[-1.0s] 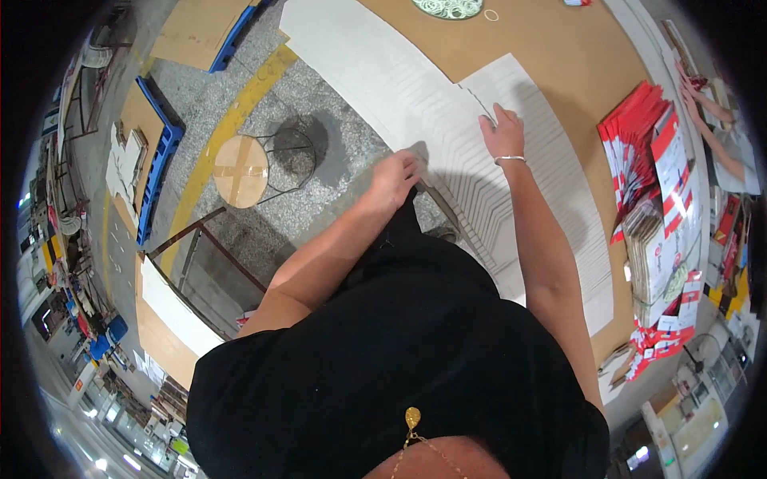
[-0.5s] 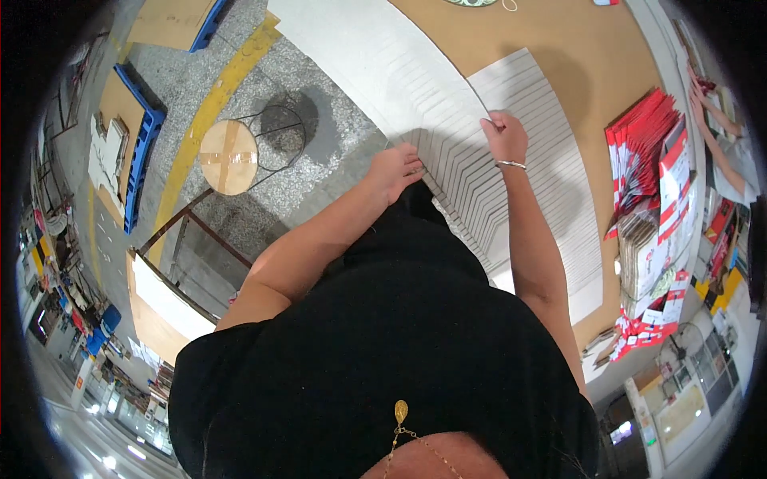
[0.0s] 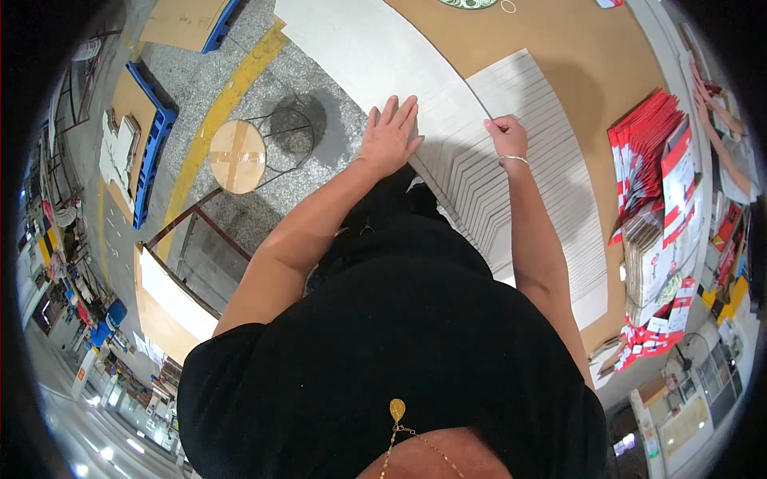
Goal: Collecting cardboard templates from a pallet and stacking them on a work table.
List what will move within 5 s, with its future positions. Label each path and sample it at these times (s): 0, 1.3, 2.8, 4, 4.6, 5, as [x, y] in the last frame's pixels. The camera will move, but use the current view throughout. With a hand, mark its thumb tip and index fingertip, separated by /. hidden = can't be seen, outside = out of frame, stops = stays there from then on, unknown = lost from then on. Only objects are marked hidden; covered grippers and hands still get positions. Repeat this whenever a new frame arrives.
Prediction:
left hand: [417, 140]/[415, 106] [414, 139]/[428, 115] [419, 146]/[438, 122] [426, 151]/[450, 129] [425, 159]/[448, 137] [423, 156]/[442, 131]
right hand: [485, 122]/[493, 126] [491, 134]/[500, 138] [491, 137]/[501, 143] [496, 149]/[510, 153] stops

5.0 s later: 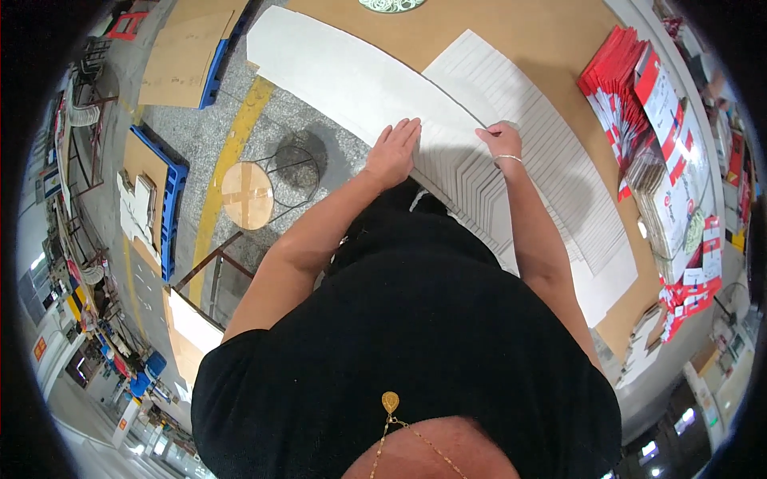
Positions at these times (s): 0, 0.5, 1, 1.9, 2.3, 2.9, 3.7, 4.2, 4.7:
stack of long white cardboard templates: [363, 83] [365, 90] [370, 97] [377, 99] [379, 100] [382, 102] stops
left hand: [407, 155]/[418, 128] [426, 174]/[448, 152] [434, 184]/[457, 164] [442, 188]/[465, 173] [453, 196]/[475, 185] [456, 200]/[482, 190] [460, 202]/[484, 193] [465, 208]/[486, 196] [475, 214]/[495, 202]
right hand: [477, 131]/[489, 135] [492, 152]/[504, 149] [506, 171]/[519, 172] [510, 174]/[526, 177] [519, 185]/[531, 185] [520, 186]/[533, 185] [529, 194]/[540, 192] [533, 196]/[544, 196] [536, 200]/[548, 200]

